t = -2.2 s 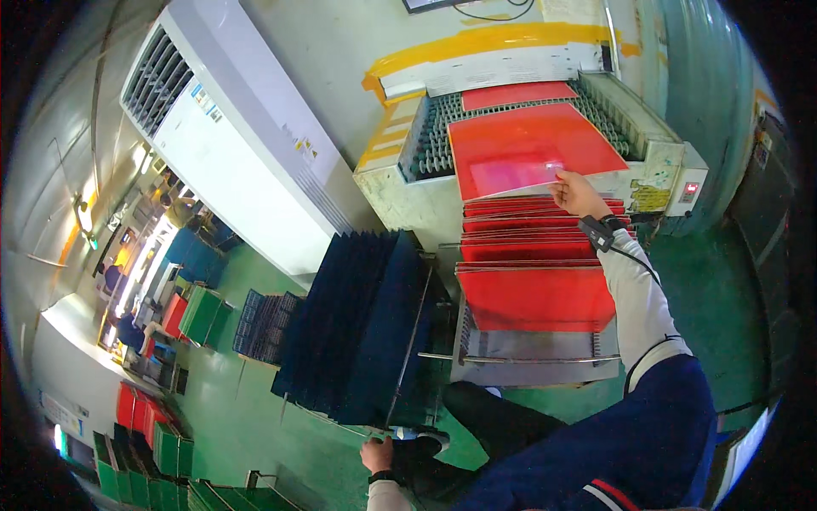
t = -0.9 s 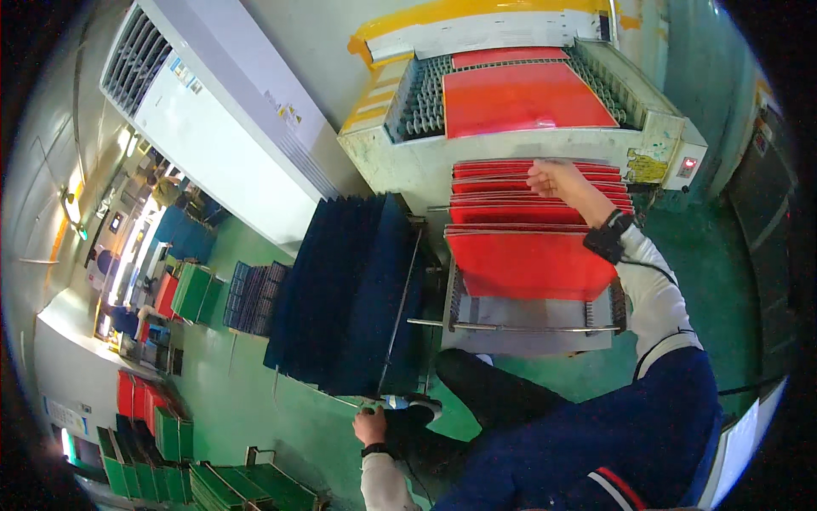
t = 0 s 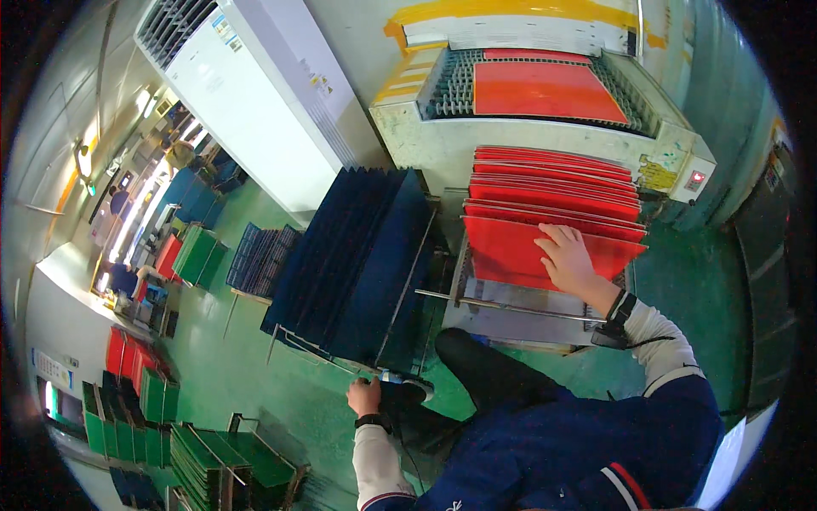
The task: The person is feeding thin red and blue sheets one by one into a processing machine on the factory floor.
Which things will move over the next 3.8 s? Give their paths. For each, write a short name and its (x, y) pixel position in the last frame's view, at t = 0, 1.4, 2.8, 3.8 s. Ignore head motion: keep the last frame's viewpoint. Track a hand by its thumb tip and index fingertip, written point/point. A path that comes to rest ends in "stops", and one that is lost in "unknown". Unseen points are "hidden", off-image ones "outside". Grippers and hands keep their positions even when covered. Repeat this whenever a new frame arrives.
left hand: (375, 379)/(367, 383) (326, 488)/(369, 470) (299, 420)/(231, 427) (216, 421)/(233, 419)
right hand: (546, 260)/(540, 240) (549, 236)/(555, 233) (549, 233)/(556, 228) (552, 231)/(559, 227)

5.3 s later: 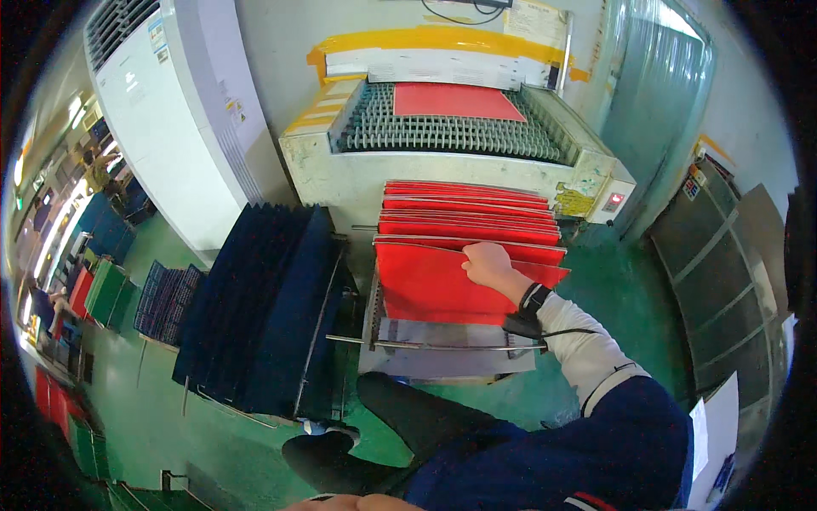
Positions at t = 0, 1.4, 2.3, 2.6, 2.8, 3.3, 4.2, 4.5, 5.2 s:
thin red sheet: (462, 285) (480, 289) (473, 136) (476, 146) (476, 140) (473, 134) (464, 135) (463, 132) (470, 127)
right hand: (465, 266)/(472, 261) (467, 263)/(468, 257) (518, 166)/(509, 156) (501, 172)/(497, 174) (483, 174)/(477, 180) (478, 167)/(473, 173) (485, 159)/(478, 164) (485, 159)/(477, 162) (489, 167)/(479, 170)

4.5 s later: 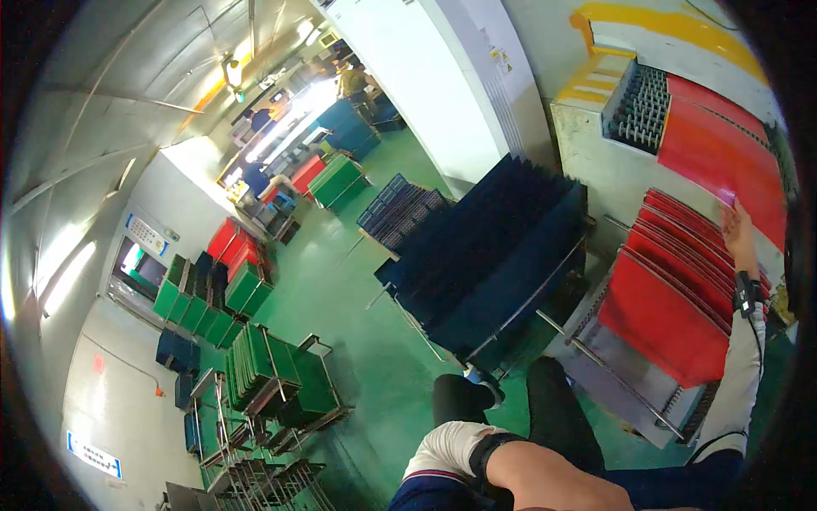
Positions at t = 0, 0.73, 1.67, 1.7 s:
right hand: (737, 201)/(729, 201) (738, 213)/(729, 210) (724, 236)/(714, 240) (724, 238)/(713, 243)

